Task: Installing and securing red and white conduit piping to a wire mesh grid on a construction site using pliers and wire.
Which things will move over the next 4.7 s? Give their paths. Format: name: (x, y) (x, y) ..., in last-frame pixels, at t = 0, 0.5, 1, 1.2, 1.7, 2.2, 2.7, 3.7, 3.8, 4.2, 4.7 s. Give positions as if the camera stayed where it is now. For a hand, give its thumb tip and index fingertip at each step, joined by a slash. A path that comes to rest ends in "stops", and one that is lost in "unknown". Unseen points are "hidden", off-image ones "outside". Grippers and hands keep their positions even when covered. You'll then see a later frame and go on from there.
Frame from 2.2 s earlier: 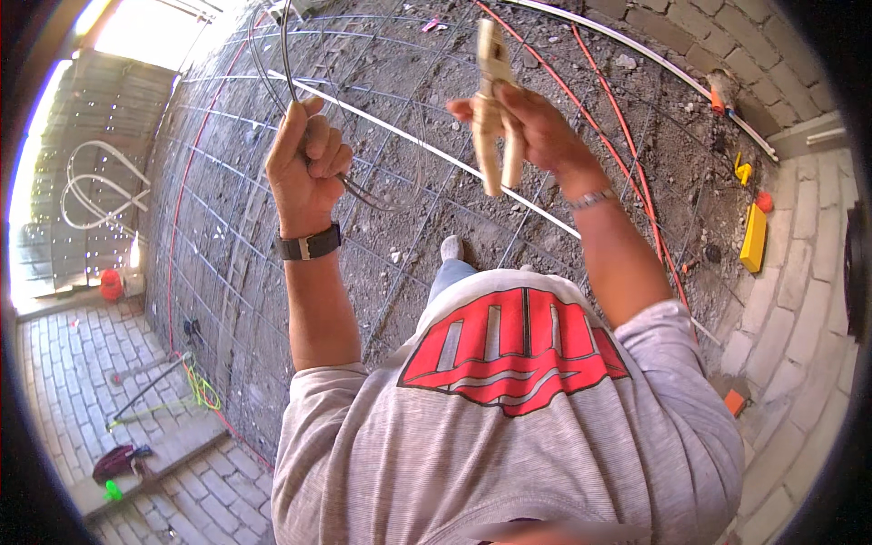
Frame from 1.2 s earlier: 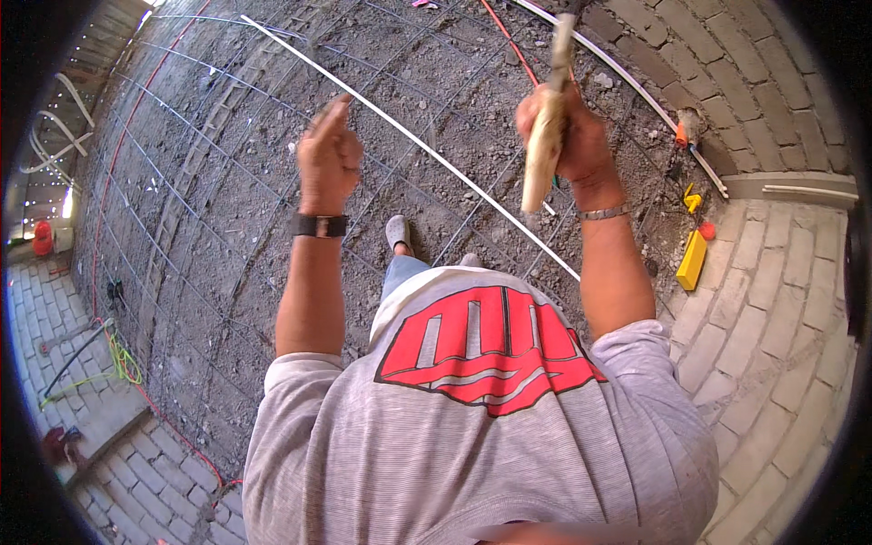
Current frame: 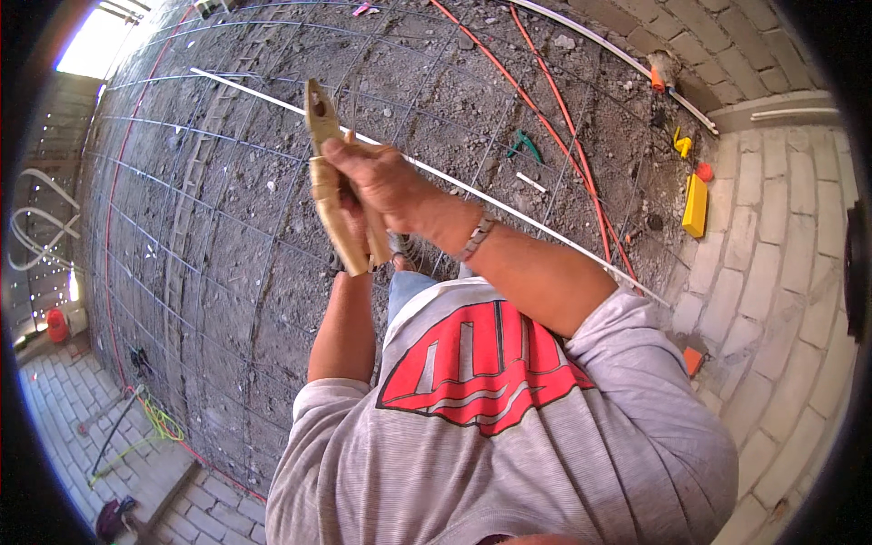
pliers with cream handles: (334, 170) (331, 189) (445, 165) (557, 156) (575, 154) (432, 175) (432, 149) (432, 166) (434, 163) (455, 150) (442, 153)
bundle of thin gray tie wire: (349, 123) hidden hidden hidden (353, 143) (401, 200) (385, 188) (399, 173) (397, 172) (369, 163) (368, 163)
left hand: (340, 178)/(340, 157) (303, 190)/(332, 154) (323, 156)/(320, 137) (323, 163)/(320, 145) (354, 150)/(354, 130) (396, 199)/(421, 191) (347, 197)/(364, 148) (368, 170)/(369, 165) (364, 166)/(367, 162) (298, 150)/(304, 157) (294, 186)/(292, 187)
right hand: (331, 145)/(323, 176) (331, 164)/(317, 187) (459, 142)/(427, 157) (570, 150)/(544, 148) (565, 167)/(553, 149) (456, 202)/(432, 197) (441, 164)/(425, 172) (440, 179)/(433, 187) (438, 177)/(431, 188) (454, 158)/(439, 168) (443, 165)/(432, 175)

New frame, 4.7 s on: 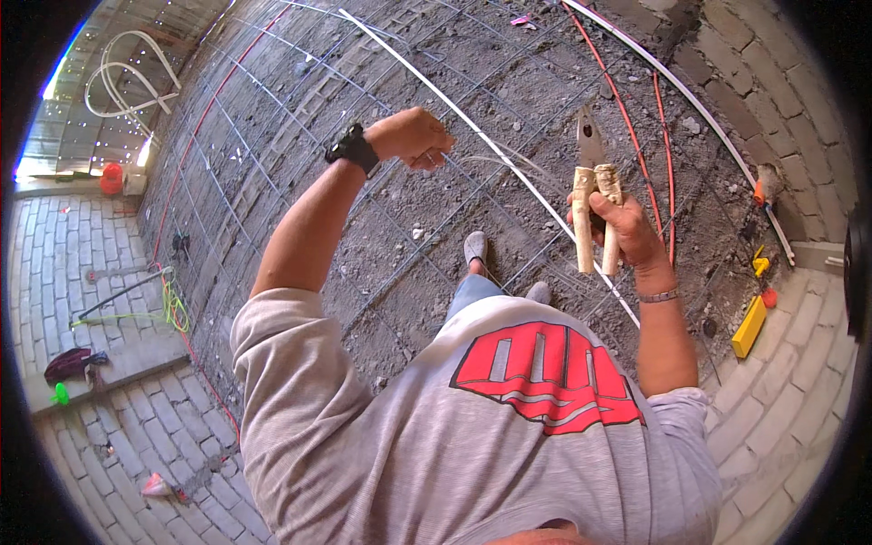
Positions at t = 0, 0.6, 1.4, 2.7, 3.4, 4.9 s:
pliers with cream handles: (594, 184) (539, 198) (505, 227) (567, 235) (671, 200) (551, 217)
bundle of thin gray tie wire: (525, 163) (490, 189) (464, 213) (503, 183) (508, 165) hidden
left hand: (443, 152)/(438, 152) (447, 113)/(455, 139) (446, 93)/(450, 105) (542, 178)/(556, 205) (499, 151)/(510, 173) (515, 165)/(523, 183)
right hand: (593, 194)/(577, 198) (538, 218)/(532, 223) (510, 247)/(513, 244) (578, 259)/(572, 256) (668, 224)/(650, 204) (556, 241)/(550, 236)

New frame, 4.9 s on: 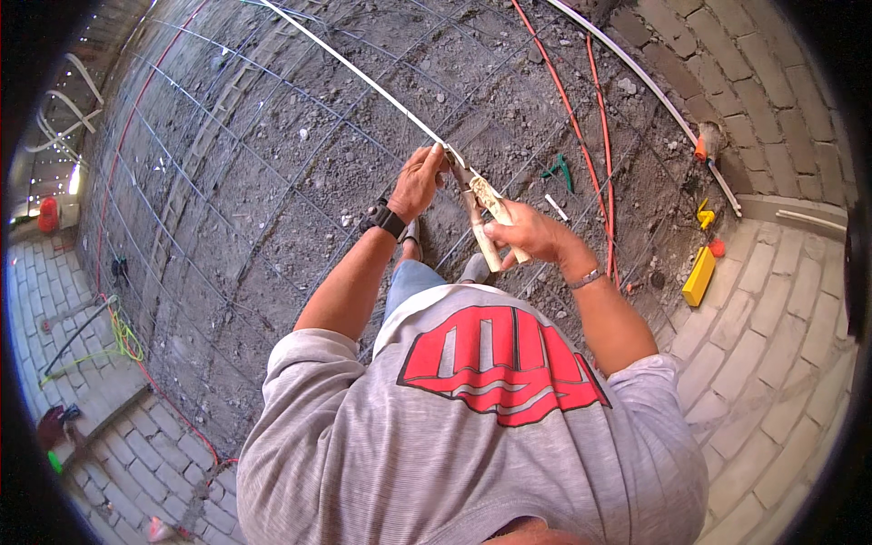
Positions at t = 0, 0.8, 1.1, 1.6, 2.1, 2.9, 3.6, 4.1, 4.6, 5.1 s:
pliers with cream handles: (480, 202) (473, 196) (464, 192) (425, 137) (488, 115) (546, 40) (541, 20) (565, 22) (586, 46) (573, 54)
bundle of thin gray tie wire: hidden hidden hidden hidden (360, 53) outside outside outside outside outside
left hand: (437, 147)/(447, 164) (450, 159)/(453, 177) (440, 150)/(444, 172) (399, 105)/(406, 123) (355, 53)/(372, 67) (494, 21)/(485, 30) outside outside outside (411, 48)/(410, 53)
right hand: (488, 228)/(481, 220) (476, 224)/(480, 217) (463, 223)/(455, 232) (423, 168)/(425, 184) (500, 149)/(510, 137) (565, 50)/(565, 53) (548, 17)/(556, 29) (564, 20)/(566, 35) (580, 45)/(583, 56) (567, 54)/(577, 65)

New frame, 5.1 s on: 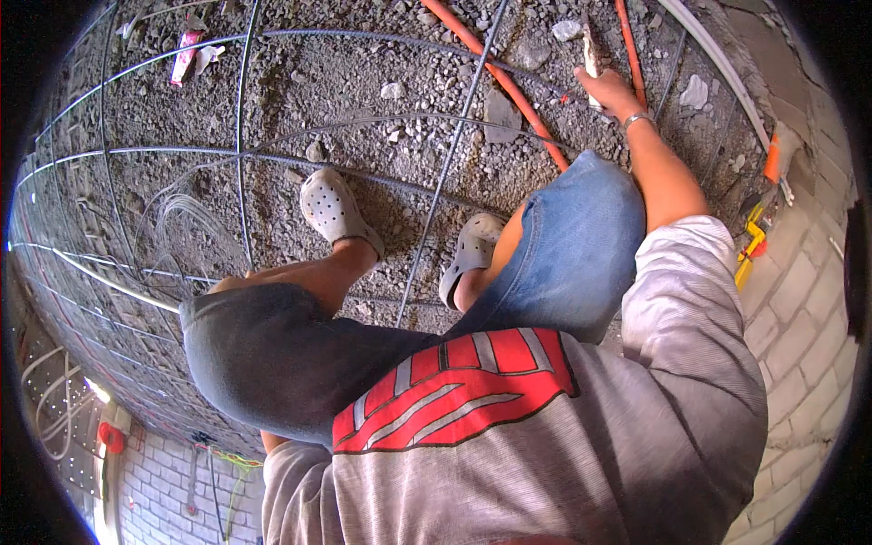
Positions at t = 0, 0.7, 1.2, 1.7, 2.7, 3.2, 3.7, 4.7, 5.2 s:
short piece of tie wire: hidden (464, 38) (486, 20) outside (557, 95) (527, 34) (586, 17) (492, 63) (483, 74)
left hand: (257, 296)/(263, 297) (401, 112)/(405, 104) outside outside outside outside (571, 11)/(557, 11) (459, 48)/(464, 51) (460, 81)/(459, 82)
right hand: (577, 67)/(600, 84) (397, 32)/(402, 34) (437, 16)/(453, 22) (473, 28)/(419, 41) (569, 126)/(541, 187) (554, 79)/(526, 114) (604, 37)/(602, 52) (522, 68)/(519, 74) (502, 62)/(504, 72)

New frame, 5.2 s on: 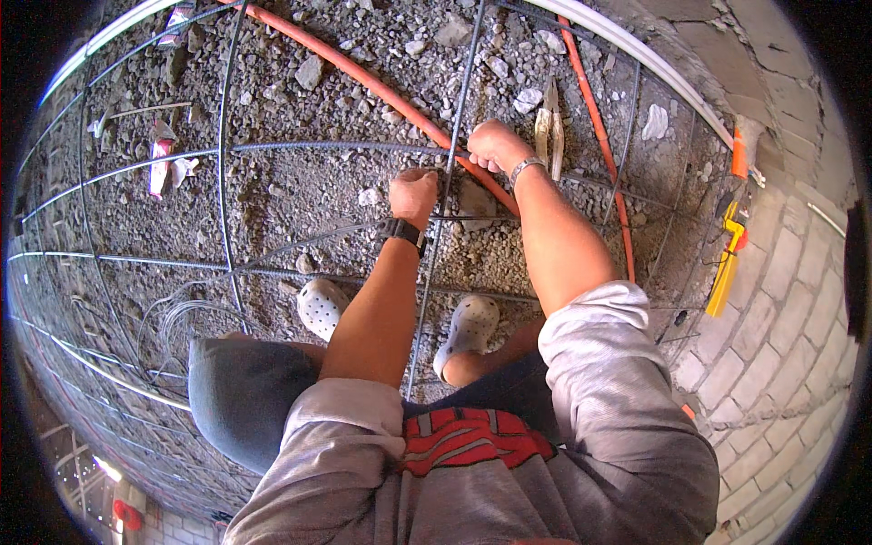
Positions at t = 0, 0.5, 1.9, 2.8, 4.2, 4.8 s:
pliers with cream handles: (549, 128) (549, 128) (549, 128) (549, 128) (558, 125) (538, 195)
left hand: (431, 172)/(431, 172) (442, 176)/(436, 169) (452, 191)/(440, 169) (465, 150)/(457, 147) (457, 179)/(454, 187) (461, 179)/(459, 182)
right hand: (469, 145)/(472, 157) (488, 137)/(487, 136) (490, 127)/(482, 127) (446, 168)/(445, 178) (553, 151)/(559, 137) (534, 223)/(534, 218)

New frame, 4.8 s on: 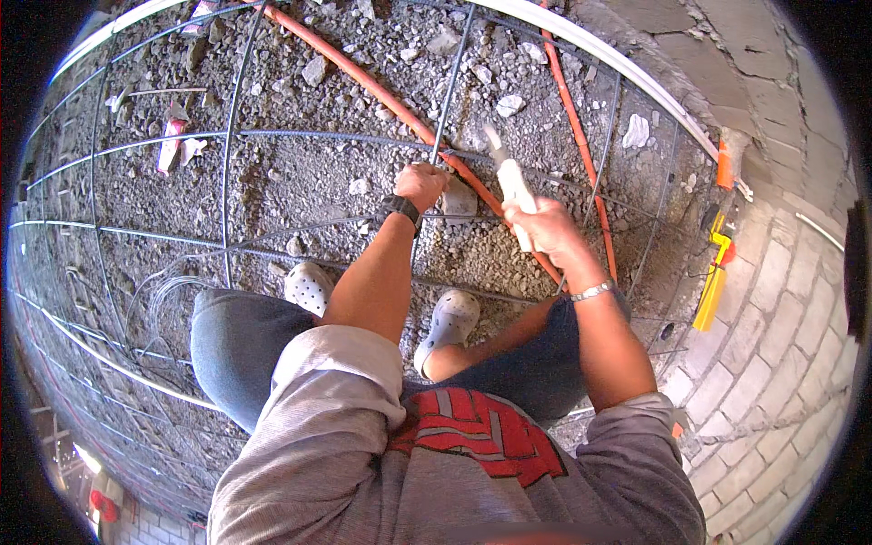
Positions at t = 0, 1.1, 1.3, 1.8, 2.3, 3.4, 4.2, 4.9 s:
pliers with cream handles: (512, 184) (466, 190) (466, 189) (478, 169) (473, 167) (448, 168) (447, 162) (461, 193)
left hand: (446, 177)/(444, 181) (439, 173)/(434, 174) (440, 165)/(436, 167) (440, 148)/(431, 149) (448, 152)/(449, 172) (468, 159)/(487, 161) (471, 151)/(487, 149) (460, 164)/(463, 185)
right hand: (509, 211)/(510, 209) (469, 217)/(475, 221) (457, 208)/(458, 216) (482, 179)/(485, 203) (473, 176)/(459, 196) (493, 189)/(496, 202) (501, 187)/(506, 173) (474, 222)/(479, 231)

